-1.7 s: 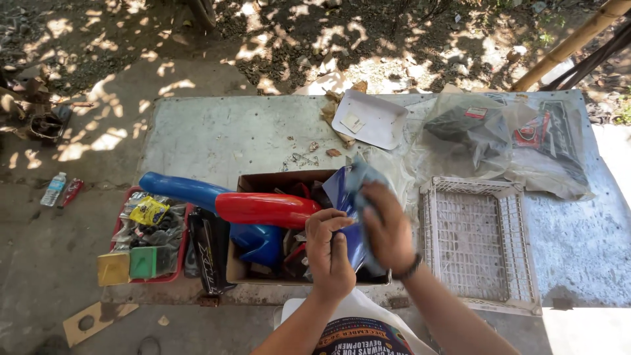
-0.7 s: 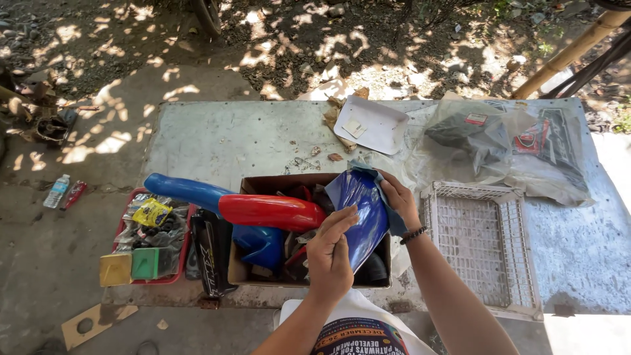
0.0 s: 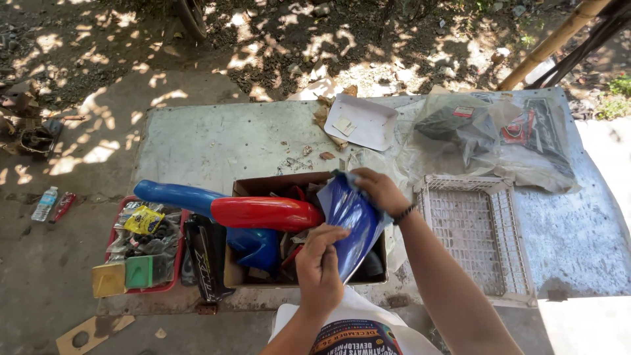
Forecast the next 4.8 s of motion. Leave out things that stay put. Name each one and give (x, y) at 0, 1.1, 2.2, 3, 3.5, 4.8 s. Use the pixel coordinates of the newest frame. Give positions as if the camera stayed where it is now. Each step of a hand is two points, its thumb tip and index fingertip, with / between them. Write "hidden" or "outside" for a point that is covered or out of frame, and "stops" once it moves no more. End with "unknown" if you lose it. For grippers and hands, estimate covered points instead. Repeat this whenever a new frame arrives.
glossy dark blue plastic fairing: (352, 219) (375, 249) (372, 272) (378, 248) (352, 240) (342, 239)
light blue cleaning cloth: (367, 192) (348, 201) (351, 207) (356, 201) (351, 192) (346, 201)
left hand: (334, 248)/(349, 235) (365, 272)/(378, 264) (368, 269)/(377, 259) (366, 262)/(377, 252) (351, 221)/(365, 210) (330, 221)/(335, 213)
right hand: (359, 180)/(351, 173) (356, 214)/(350, 205) (359, 240)/(343, 242) (379, 209)/(369, 196) (362, 235)/(353, 204) (365, 217)/(349, 202)

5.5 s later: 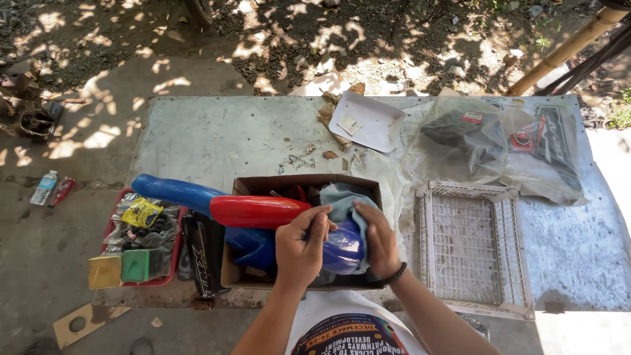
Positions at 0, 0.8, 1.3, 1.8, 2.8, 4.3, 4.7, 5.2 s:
left hand: (327, 218)/(332, 211) (323, 216)/(334, 209) (318, 221)/(328, 212) (314, 216)/(324, 206) (322, 220)/(332, 211) (322, 220)/(331, 211) (320, 217)/(325, 209) (325, 215)/(330, 205)
right hand: (370, 227)/(355, 209) (364, 216)/(355, 200) (361, 250)/(354, 213) (362, 225)/(354, 204) (368, 231)/(353, 206) (357, 244)/(343, 215) (362, 237)/(355, 208) (355, 247)/(349, 216)

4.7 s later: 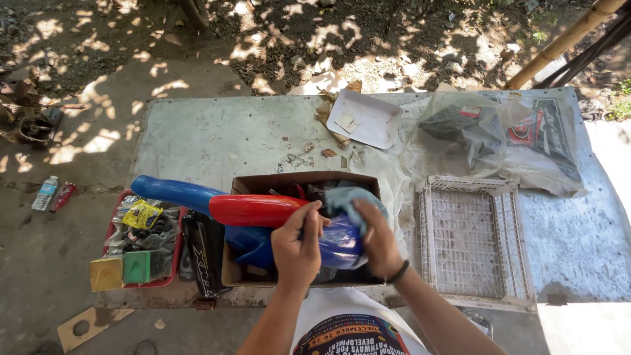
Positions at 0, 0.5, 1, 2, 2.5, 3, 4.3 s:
glossy dark blue plastic fairing: (339, 243) (334, 240) (325, 241) (335, 245) (318, 239) (320, 242) (322, 218)
light blue cleaning cloth: (351, 202) (350, 208) (343, 218) (348, 215) (337, 222) (344, 213) (336, 218)
left hand: (317, 216)/(323, 207) (322, 213)/(328, 203) (314, 213)/(324, 204) (319, 225)/(324, 215) (307, 217)/(313, 207) (300, 213)/(309, 203) (300, 213)/(309, 203)
right hand: (361, 234)/(354, 205) (354, 244)/(348, 214) (348, 256)/(343, 214) (365, 224)/(360, 205) (337, 254)/(337, 219) (353, 228)/(350, 202) (349, 220)/(337, 197)

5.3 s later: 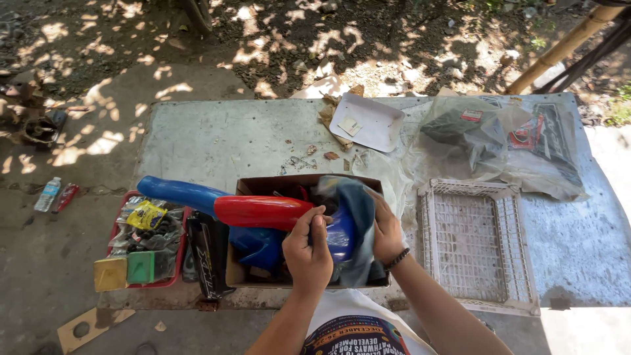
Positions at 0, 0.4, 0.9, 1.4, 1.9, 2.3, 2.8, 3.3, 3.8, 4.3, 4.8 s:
glossy dark blue plastic fairing: (340, 235) (332, 236) (341, 232) (344, 238) (344, 232) (345, 226) (355, 231) (354, 228) (353, 225) (356, 228) hidden
light blue cleaning cloth: (358, 219) (356, 227) (359, 218) (361, 219) (344, 212) (352, 205) (362, 202) (351, 205) (351, 186) (356, 200) (349, 209)
left hand: (321, 220)/(324, 210) (320, 218)/(323, 206) (325, 220)/(328, 209) (331, 225)/(341, 216) (318, 220)/(328, 212) (332, 198)/(339, 189) (333, 201)/(340, 193) (334, 196)/(341, 188) (332, 199)/(339, 191) (333, 200)/(339, 192) (328, 199)/(336, 190)
right hand: (366, 214)/(362, 194) (345, 238)/(347, 208) (367, 217)/(367, 195) (373, 202)/(361, 191) (352, 239)/(346, 202) (366, 192)/(361, 186) (363, 203)/(357, 182) (346, 232)/(348, 197) (365, 208)/(362, 196) (368, 189)/(366, 182) (348, 229)/(349, 195)

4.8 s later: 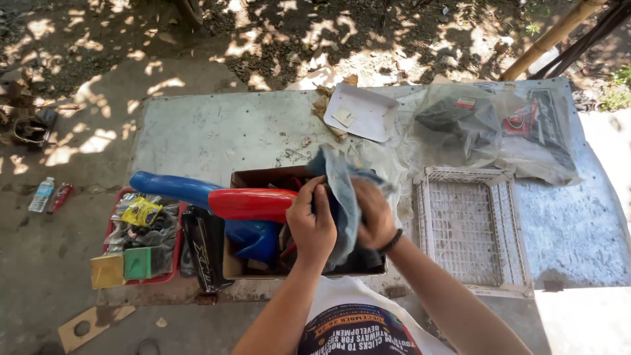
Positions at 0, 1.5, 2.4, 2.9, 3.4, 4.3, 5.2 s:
light blue cleaning cloth: (342, 197) (354, 211) (362, 198) (344, 192) (356, 207) (348, 224) (355, 234)
left hand: (320, 187)/(328, 178) (324, 194)/(332, 185) (312, 191)/(322, 185) (316, 193)/(326, 184) (318, 193)/(324, 185) (320, 201)/(328, 193) (330, 206)/(337, 198)
right hand: (342, 217)/(343, 184) (361, 179)/(350, 172) (366, 196)/(370, 176) (338, 236)/(338, 196) (358, 226)/(358, 190) (335, 191)/(324, 199) (339, 201)/(335, 215)

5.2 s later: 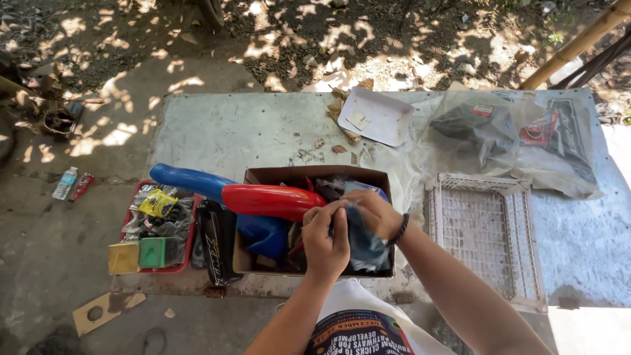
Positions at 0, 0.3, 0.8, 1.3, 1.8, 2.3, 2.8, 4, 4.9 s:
glossy dark blue plastic fairing: hidden hidden (359, 237) (360, 226) (361, 215) (364, 222) hidden (357, 214) (357, 206)
light blue cleaning cloth: (364, 240) (363, 244) (370, 231) (357, 231) (370, 222) (377, 221) (363, 204) (365, 205) (371, 204)
left hand: (341, 210)/(348, 203) (337, 215)/(347, 209) (350, 216)/(358, 211) (344, 194)/(352, 187) (348, 198)/(357, 190) (353, 200)/(359, 192) (348, 199)/(353, 191) (344, 197)/(351, 189) (340, 196)/(348, 189)
right hand: (350, 206)/(345, 220) (348, 206)/(342, 224) (362, 186)/(355, 204) (359, 205)/(348, 214) (377, 200)/(361, 200) (394, 224)/(382, 202) (361, 225)/(352, 203) (375, 202)/(372, 187) (375, 202)/(377, 186)

